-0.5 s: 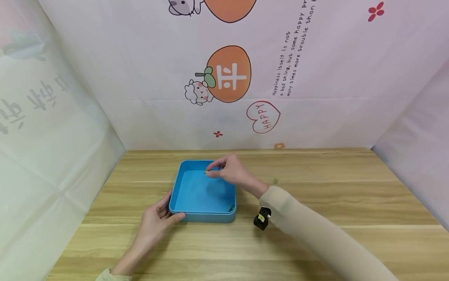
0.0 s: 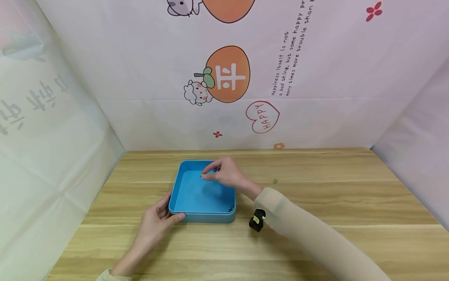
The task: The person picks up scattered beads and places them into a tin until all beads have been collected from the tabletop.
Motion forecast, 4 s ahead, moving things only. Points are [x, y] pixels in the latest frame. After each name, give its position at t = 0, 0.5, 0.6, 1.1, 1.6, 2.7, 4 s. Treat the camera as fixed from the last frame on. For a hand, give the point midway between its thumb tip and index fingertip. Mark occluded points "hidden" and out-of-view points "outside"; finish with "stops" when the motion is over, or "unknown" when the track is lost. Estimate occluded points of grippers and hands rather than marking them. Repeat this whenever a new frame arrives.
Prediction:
small green glass bead: [201, 176] [203, 192] [203, 192] [203, 192] [203, 192] hidden hidden
right hand: [207, 176] [208, 175] [210, 174] [247, 171] [271, 175] [280, 180] [279, 181]

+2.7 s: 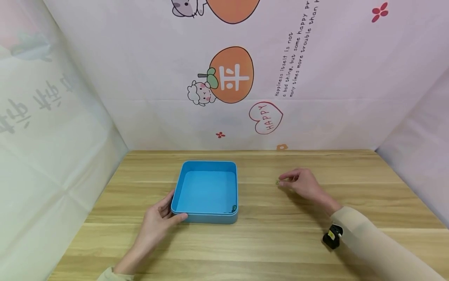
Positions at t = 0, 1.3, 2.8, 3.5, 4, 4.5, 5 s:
small green glass bead: [278, 183] [278, 183] [262, 177] [235, 171] [218, 177] [209, 181] hidden
right hand: [283, 181] [282, 183] [265, 176] [241, 172] [223, 178] [213, 182] unknown

